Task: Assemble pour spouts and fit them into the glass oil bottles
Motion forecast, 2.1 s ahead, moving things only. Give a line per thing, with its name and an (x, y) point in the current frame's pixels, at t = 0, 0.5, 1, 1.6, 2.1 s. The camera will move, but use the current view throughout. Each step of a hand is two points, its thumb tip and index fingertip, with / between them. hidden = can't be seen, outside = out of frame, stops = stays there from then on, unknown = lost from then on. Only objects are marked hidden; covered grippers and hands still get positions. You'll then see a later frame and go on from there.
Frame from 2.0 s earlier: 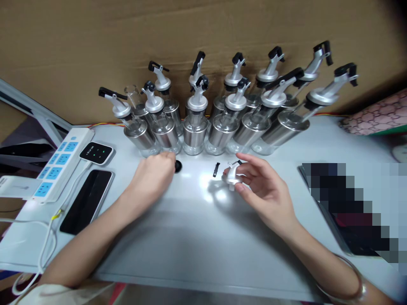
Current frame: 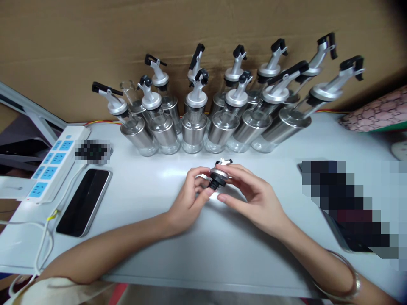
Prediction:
silver pour spout: (220, 170) (217, 176) (216, 177) (217, 180) (217, 181)
black ribbed rubber stopper: (216, 181) (216, 186) (215, 186) (217, 189) (216, 190)
left hand: (212, 188)/(208, 173) (213, 195)/(216, 169) (213, 195)/(213, 175) (217, 199)/(214, 180) (217, 200)/(214, 185)
right hand: (219, 196)/(217, 169) (215, 195)/(210, 171) (218, 193)/(210, 173) (224, 197)/(214, 181) (224, 199)/(214, 186)

